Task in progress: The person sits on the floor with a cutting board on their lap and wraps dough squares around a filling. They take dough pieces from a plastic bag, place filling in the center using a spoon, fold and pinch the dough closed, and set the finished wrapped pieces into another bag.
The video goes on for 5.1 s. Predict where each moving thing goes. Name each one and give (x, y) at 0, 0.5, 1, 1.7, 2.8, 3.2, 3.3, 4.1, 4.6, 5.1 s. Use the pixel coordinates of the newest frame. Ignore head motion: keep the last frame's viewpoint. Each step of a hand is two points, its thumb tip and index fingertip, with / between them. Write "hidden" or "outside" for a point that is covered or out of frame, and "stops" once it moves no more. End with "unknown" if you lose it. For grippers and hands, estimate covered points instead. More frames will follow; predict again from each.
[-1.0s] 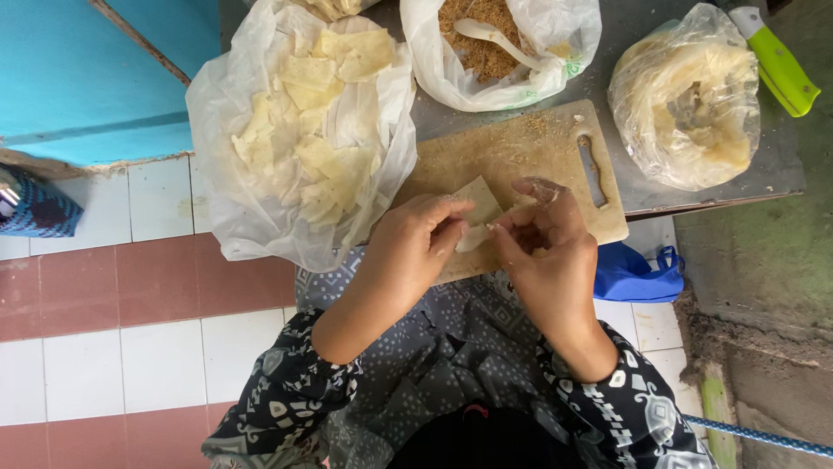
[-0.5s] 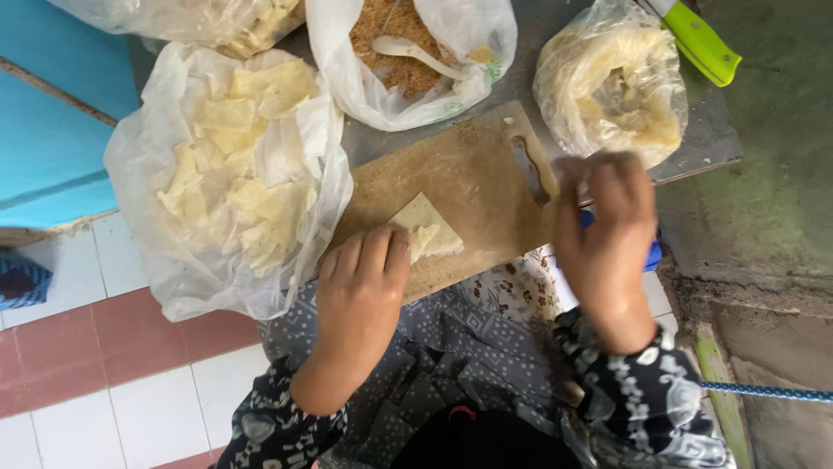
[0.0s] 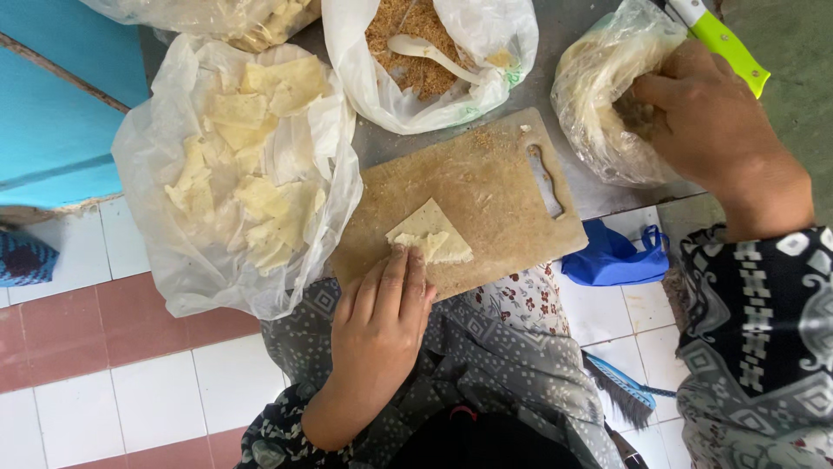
square dough wrapper: (429, 236) (431, 233) (434, 226) (435, 227) (437, 230) (440, 231) (439, 232) (439, 231) (444, 227) (443, 223)
white plastic spoon: (433, 55) (433, 55) (433, 55) (433, 55) (433, 55) (463, 26) (479, 17) (481, 169) (476, 230) (459, 254)
left hand: (431, 288)/(413, 250) (442, 297)/(415, 249) (449, 289)/(418, 238) (455, 303)/(416, 242) (439, 298)/(413, 238) (416, 243)/(405, 231) (416, 244)/(400, 226) (415, 242)/(399, 214) stops
right hand: (646, 118)/(631, 97) (683, 128)/(638, 125) (554, 181)/(503, 185) (577, 208)/(529, 174) (542, 98)/(535, 67) (490, 24)/(487, 20) (497, 4)/(493, 3) (530, 151)/(521, 148) (500, 253)/(497, 235) (485, 307)/(461, 281)

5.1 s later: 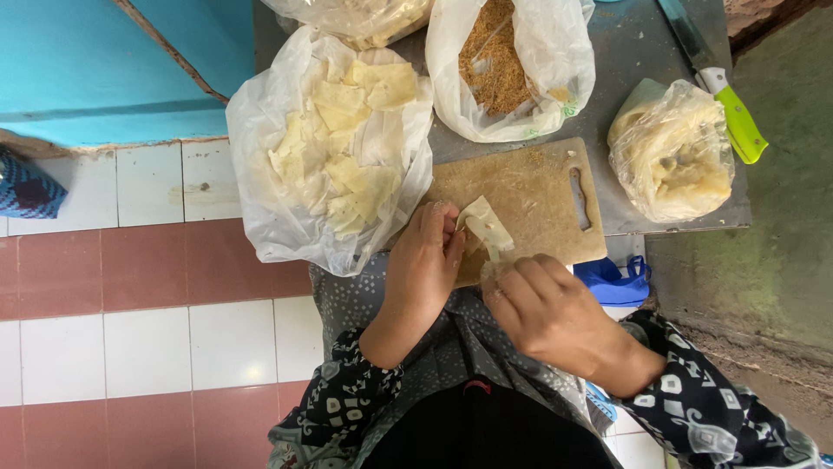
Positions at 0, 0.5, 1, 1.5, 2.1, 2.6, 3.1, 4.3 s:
white plastic spoon: (493, 253) (498, 64) stops
left hand: (458, 234)/(451, 212) (460, 239)/(460, 221) (460, 244)/(459, 219) (461, 244)/(458, 225) (462, 246)/(460, 238) (465, 249)/(462, 239) (458, 253)/(461, 240) (460, 245)/(454, 232)
right hand: (512, 297)/(498, 273) (512, 219)/(519, 206) (499, 238)/(498, 224) (495, 252)/(505, 242) (505, 244)/(515, 244) (495, 238)/(501, 227) (493, 279)/(481, 245) (486, 242)/(490, 232)

